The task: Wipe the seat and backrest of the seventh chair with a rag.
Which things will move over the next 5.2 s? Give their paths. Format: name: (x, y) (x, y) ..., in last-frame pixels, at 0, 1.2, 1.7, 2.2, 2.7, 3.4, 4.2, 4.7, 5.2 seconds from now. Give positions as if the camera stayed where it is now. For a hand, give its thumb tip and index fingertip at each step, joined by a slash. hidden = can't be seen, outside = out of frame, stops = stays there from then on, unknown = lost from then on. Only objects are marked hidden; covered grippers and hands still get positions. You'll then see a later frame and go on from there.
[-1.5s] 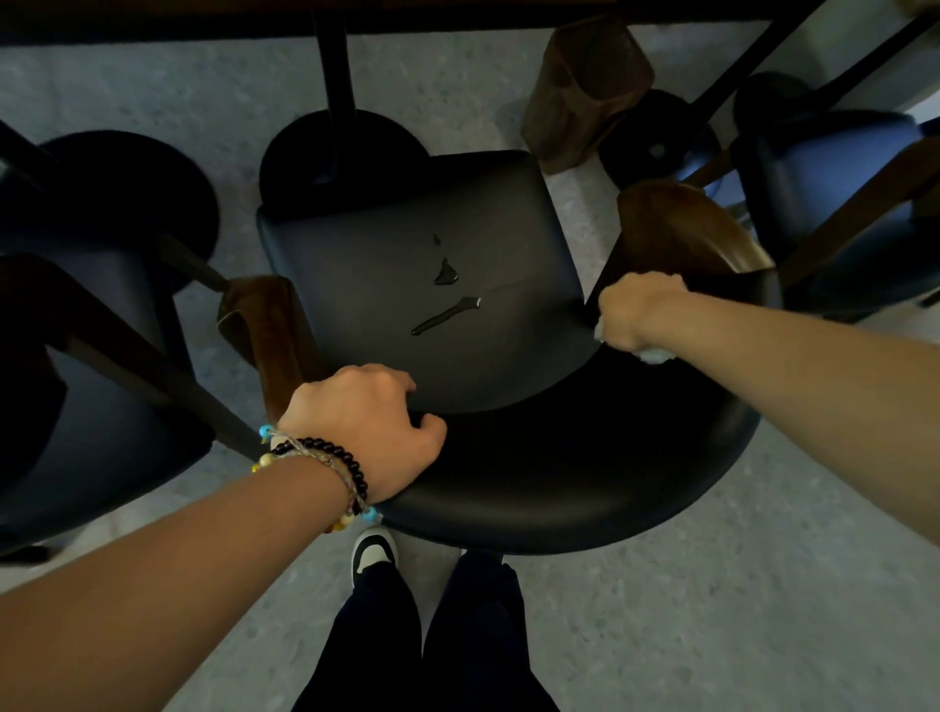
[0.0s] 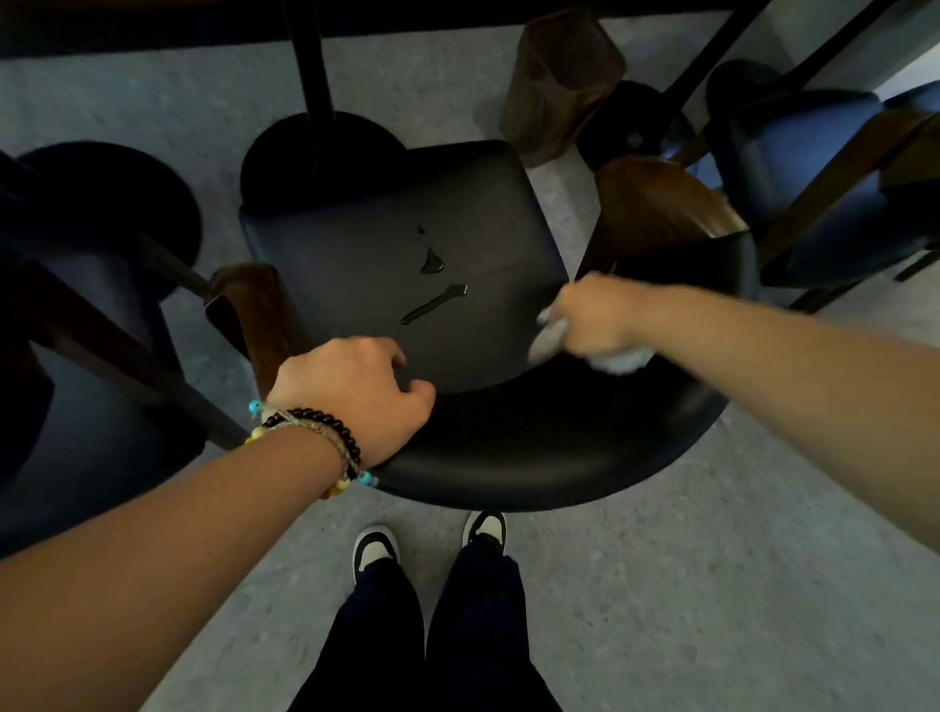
light grey rag: (595, 349) (663, 254) (659, 175) (649, 145) (708, 242) (723, 251) (786, 328) (786, 355) outside
left hand: (427, 364)/(403, 351) (421, 365)/(400, 330) (555, 271)/(521, 252) (579, 257)/(560, 256) (642, 217)/(590, 264) (625, 256)/(596, 295) (669, 334)/(614, 378) (669, 357)/(617, 408) (686, 238)/(646, 255)
right hand: (562, 334)/(551, 328) (627, 295)/(605, 279) (617, 246)/(615, 241) (653, 134)/(634, 127) (687, 241)/(674, 245) (686, 230)/(654, 221) (763, 311)/(703, 280) (768, 352)/(698, 323) (907, 197)/(933, 168)

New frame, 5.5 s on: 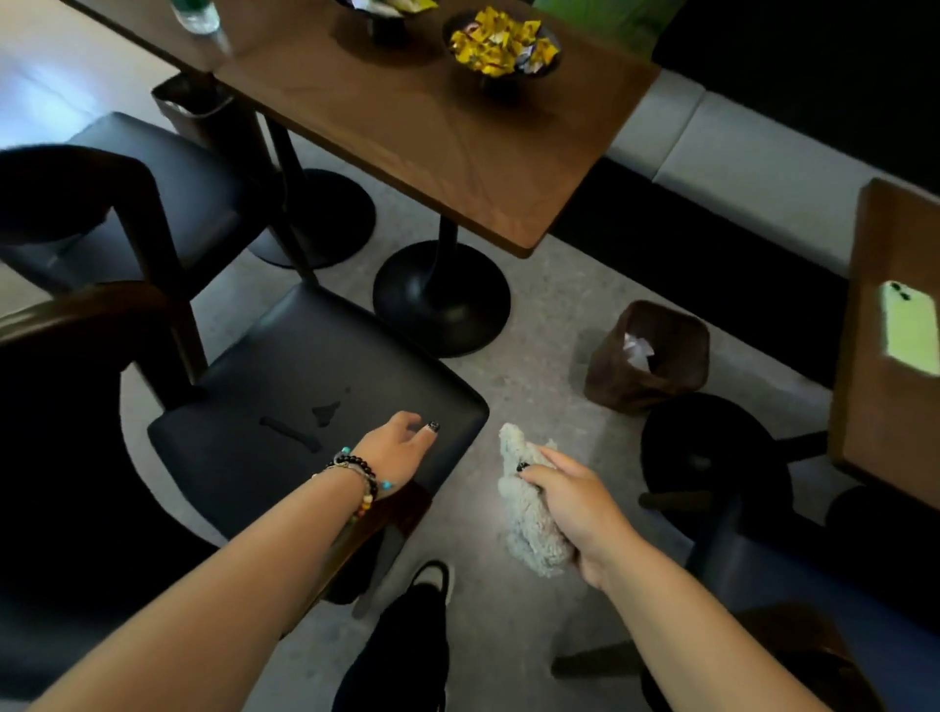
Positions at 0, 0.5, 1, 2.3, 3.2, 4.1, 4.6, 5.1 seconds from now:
light grey rag: (529, 506) (465, 340) (429, 316) (379, 359) (362, 440) (389, 450) (328, 471) (375, 469)
left hand: (432, 423)/(420, 417) (397, 336)/(378, 336) (367, 350)/(341, 364) (395, 417)/(363, 414) (376, 484)/(342, 492) (377, 505)/(345, 514) (387, 499)/(351, 518) (385, 505)/(351, 516)
right hand: (519, 471)/(513, 451) (450, 324)/(438, 311) (417, 308)/(405, 308) (383, 377)/(359, 371) (367, 432)/(350, 457) (403, 449)/(380, 470) (331, 477)/(317, 494) (384, 469)/(373, 489)

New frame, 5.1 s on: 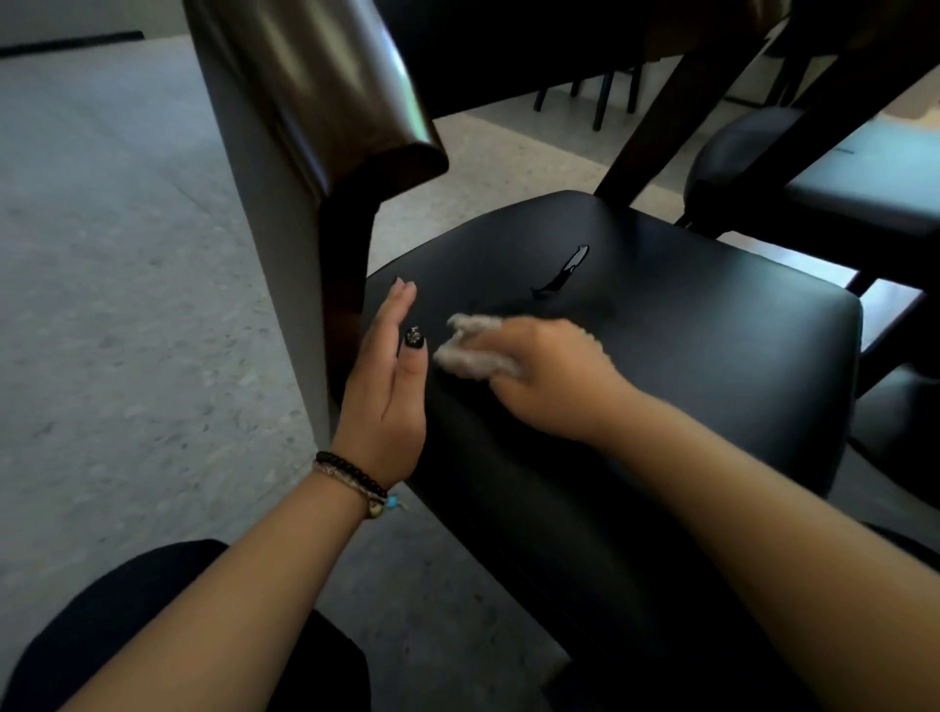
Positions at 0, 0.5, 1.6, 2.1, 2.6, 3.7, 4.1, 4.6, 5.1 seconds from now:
light grey rag: (492, 346) (616, 369) (622, 354) (608, 446) (675, 442) (719, 320) (589, 337) (631, 315) (671, 349)
left hand: (414, 340)/(409, 287) (524, 326)/(508, 288) (494, 324)/(485, 279) (500, 332)/(494, 291) (594, 365)/(617, 314) (515, 334)/(529, 292) (504, 331)/(515, 293) (504, 340)/(517, 304) (648, 384)/(685, 280)
right hand: (491, 362)/(454, 346) (593, 427)/(570, 359) (644, 373)/(599, 346) (619, 474)/(577, 443) (685, 457)/(649, 419) (716, 303)/(709, 284) (585, 372)/(568, 281) (680, 317)/(678, 310) (709, 320)/(696, 315)

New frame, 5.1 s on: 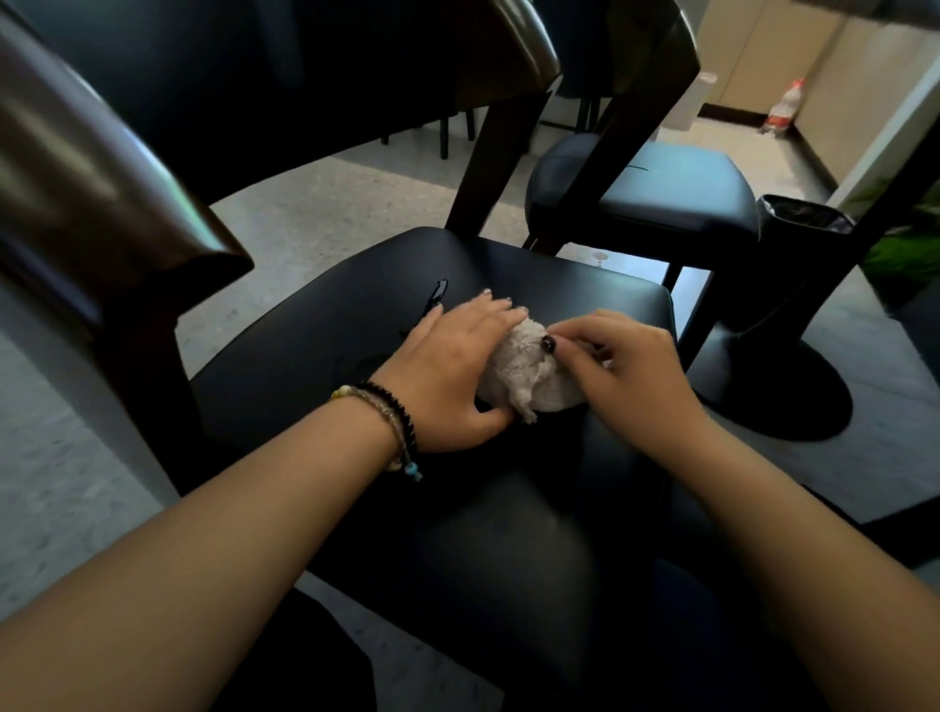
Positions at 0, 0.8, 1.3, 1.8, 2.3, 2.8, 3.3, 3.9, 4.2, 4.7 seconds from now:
light grey rag: (529, 370) (573, 408) (582, 401) (627, 384) (631, 333) (602, 362) (504, 404) (486, 398) (480, 359) (482, 248)
left hand: (517, 405)/(527, 307) (554, 393)/(507, 323) (576, 438)/(578, 387) (564, 314)/(573, 313) (657, 344)/(624, 305) (543, 323)/(563, 335) (354, 377)/(346, 336) (360, 378)/(341, 330) (359, 377)/(342, 332) (353, 375)/(334, 325)
right hand: (552, 339)/(542, 336) (645, 370)/(655, 342) (646, 403)/(609, 371) (708, 340)/(677, 318) (690, 289)/(674, 274) (603, 380)/(596, 313) (433, 419)/(459, 342) (414, 463)/(403, 381) (473, 405)/(440, 352) (453, 246)/(448, 226)

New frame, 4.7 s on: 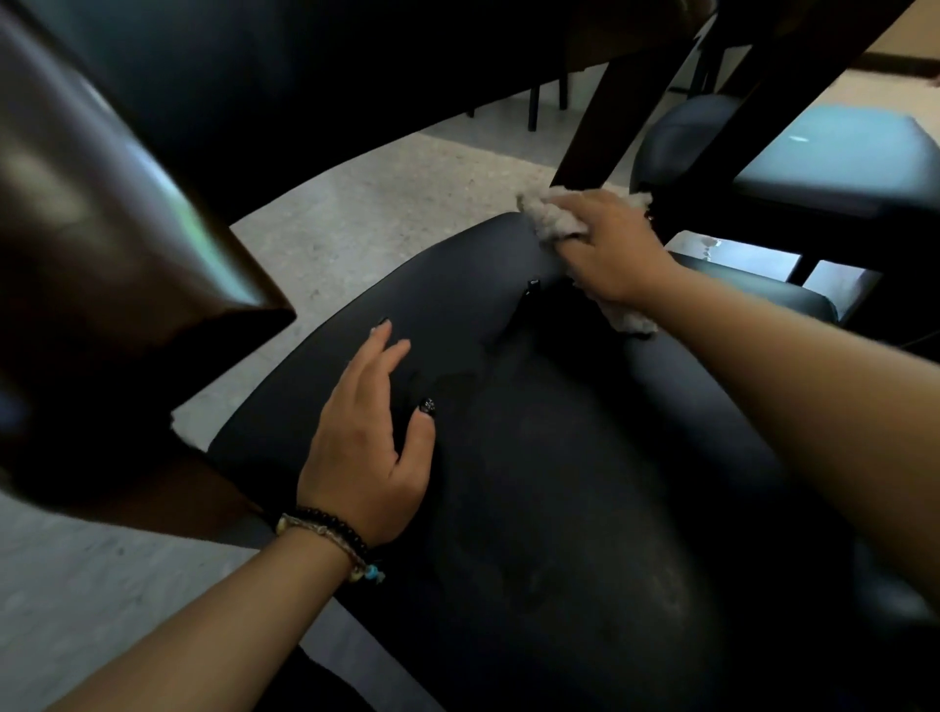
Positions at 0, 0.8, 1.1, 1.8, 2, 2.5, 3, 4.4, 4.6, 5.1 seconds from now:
light grey rag: (587, 242) (563, 282) (461, 343) (478, 242) (449, 237) (540, 226) (466, 299) (555, 688) (591, 606) (730, 500)
left hand: (427, 404)/(408, 337) (414, 395)/(390, 330) (412, 396)/(383, 327) (415, 395)/(391, 329) (420, 396)/(399, 332) (418, 400)/(392, 327) (424, 401)/(406, 338) (405, 279)/(445, 285) (496, 296)/(511, 316) (611, 359)/(605, 320)
right hand: (552, 240)/(546, 214) (541, 284)/(527, 261) (466, 378)/(421, 344) (461, 248)/(445, 239) (427, 247)/(429, 248) (509, 231)/(503, 226) (479, 328)/(447, 296) outside (601, 652)/(544, 606) (717, 546)/(656, 487)

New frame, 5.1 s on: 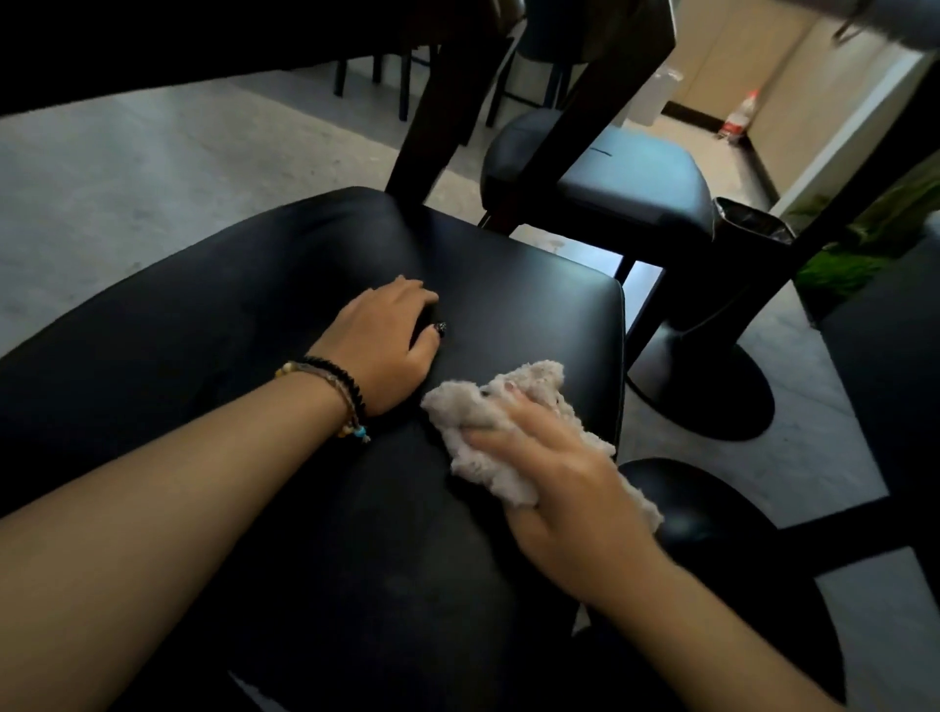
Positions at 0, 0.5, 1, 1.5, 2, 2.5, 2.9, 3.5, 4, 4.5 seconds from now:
light grey rag: (517, 437) (524, 324) (473, 330) (416, 229) (509, 234) (493, 325) (525, 306) (582, 278) (638, 351) (592, 605)
left hand: (435, 326)/(433, 291) (433, 331)/(437, 295) (419, 324)/(400, 251) (424, 329)/(398, 249) (426, 329)/(405, 262) (421, 337)/(403, 269) (419, 338)/(406, 279) (425, 336)/(426, 294) stops
right hand: (505, 478)/(460, 434) (509, 326)/(520, 249) (478, 343)/(439, 309) (393, 243)/(380, 211) (479, 237)/(473, 218) (466, 362)/(448, 316) (513, 323)/(493, 284) (580, 295)/(572, 277) (634, 347)/(628, 353) (586, 586)/(603, 512)

